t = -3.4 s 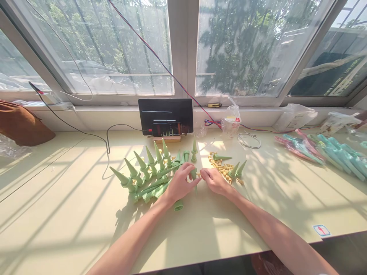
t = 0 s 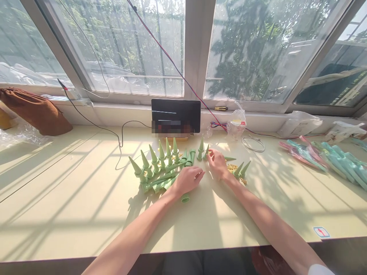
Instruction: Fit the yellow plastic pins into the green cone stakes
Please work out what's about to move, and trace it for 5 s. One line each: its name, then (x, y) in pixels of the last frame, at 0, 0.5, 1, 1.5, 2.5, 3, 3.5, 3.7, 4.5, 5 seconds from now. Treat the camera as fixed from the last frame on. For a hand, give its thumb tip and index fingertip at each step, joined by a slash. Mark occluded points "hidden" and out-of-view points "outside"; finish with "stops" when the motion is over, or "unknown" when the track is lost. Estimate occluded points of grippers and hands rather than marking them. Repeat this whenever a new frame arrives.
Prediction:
green cone stake: (185, 198) (185, 198) (185, 198) (185, 198) (196, 187) (206, 160) (203, 164) (202, 164) (203, 158) (203, 158)
left hand: (203, 172)/(197, 180) (203, 172)/(197, 180) (203, 172)/(197, 180) (199, 161)/(197, 171) (194, 157)/(196, 168) (205, 174)/(205, 166) (203, 174)/(204, 170) (203, 173)/(204, 169) (204, 165)/(205, 165) (204, 166)/(204, 168)
right hand: (207, 154)/(207, 152) (207, 155)/(206, 155) (211, 157)/(211, 152) (197, 181)/(199, 181) (199, 190)/(205, 192) (204, 166)/(207, 169) (203, 170)/(205, 174) (203, 169)/(204, 173) (203, 170)/(206, 165) (202, 170)/(204, 165)

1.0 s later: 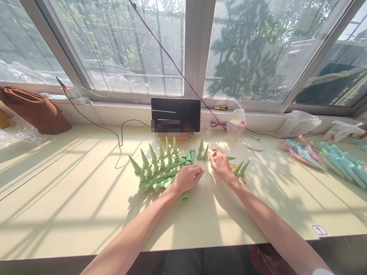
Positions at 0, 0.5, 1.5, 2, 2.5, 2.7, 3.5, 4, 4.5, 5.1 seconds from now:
green cone stake: (185, 196) (185, 196) (196, 186) (206, 159) (203, 163) (202, 163) (203, 157) (203, 157) (201, 157) (196, 154)
left hand: (202, 171)/(197, 179) (199, 160)/(197, 170) (194, 156)/(195, 167) (205, 173)/(205, 165) (203, 173)/(204, 169) (203, 172)/(204, 168) (204, 164)/(205, 164) (204, 165)/(204, 167) (203, 163)/(200, 167) (201, 161)/(197, 165)
right hand: (211, 156)/(210, 152) (196, 180)/(198, 180) (198, 189)/(205, 191) (204, 165)/(207, 168) (203, 169)/(205, 173) (203, 168)/(203, 172) (203, 169)/(205, 164) (202, 169)/(203, 164) (202, 169)/(203, 165) (216, 162)/(213, 156)

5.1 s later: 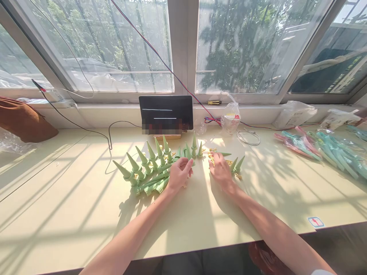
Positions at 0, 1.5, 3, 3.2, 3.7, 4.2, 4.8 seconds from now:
green cone stake: (189, 154) (194, 156) (193, 156) (192, 156) (193, 156) (195, 158) (198, 157)
left hand: (194, 160)/(191, 165) (196, 163)/(194, 167) (196, 164)/(194, 168) (195, 163)/(193, 167) (197, 164)/(194, 168) (198, 166)/(196, 170) (198, 166)/(198, 169)
right hand: (211, 160)/(208, 154) (208, 168)/(204, 160) (205, 167)/(201, 163) (203, 166)/(200, 166) (202, 166)/(202, 169) (201, 164)/(198, 167) (200, 165)/(197, 163)

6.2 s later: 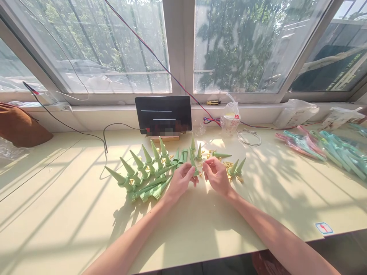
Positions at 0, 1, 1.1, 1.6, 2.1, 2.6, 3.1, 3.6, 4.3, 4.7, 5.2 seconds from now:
right hand: (204, 164)/(205, 167) (202, 166)/(203, 169) (202, 166)/(203, 169) (201, 166)/(202, 170) (201, 165)/(206, 174) (202, 165)/(202, 169) (200, 167)/(198, 166) (199, 171)/(198, 168) (198, 174)/(204, 180) (198, 173)/(200, 179) (197, 169)/(201, 177)

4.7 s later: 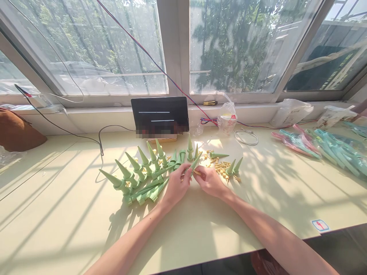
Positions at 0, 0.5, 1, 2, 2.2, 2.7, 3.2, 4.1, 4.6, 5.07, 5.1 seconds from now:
green cone stake: (195, 163) (191, 162) (191, 163) (188, 169) (189, 169) (190, 170) (191, 171) (193, 168) (192, 167) stops
left hand: (192, 170)/(194, 169) (189, 167)/(190, 169) (191, 169)/(192, 166) (188, 165)/(188, 179) (188, 164)/(188, 179) (190, 165)/(189, 179) (191, 168)/(192, 173) (193, 173)/(192, 173) (193, 174)/(192, 169) (190, 169)/(192, 173) (190, 168)/(192, 173)
right hand: (195, 174)/(198, 180) (194, 171)/(198, 178) (195, 170)/(200, 178) (194, 171)/(197, 177) (195, 171)/(196, 177) (197, 170)/(197, 176) (196, 168)/(201, 176) stops

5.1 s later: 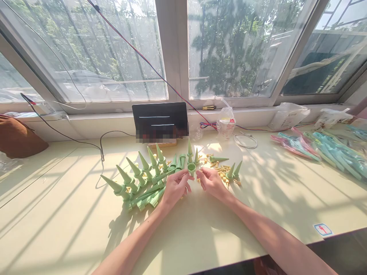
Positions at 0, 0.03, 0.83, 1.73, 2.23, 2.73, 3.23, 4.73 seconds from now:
left hand: (190, 174)/(193, 177) (190, 173)/(193, 177) (188, 168)/(192, 178) (189, 171)/(192, 169) (193, 174)/(193, 168) (194, 177)/(193, 167) (193, 177)/(193, 170) (194, 176)/(194, 172)

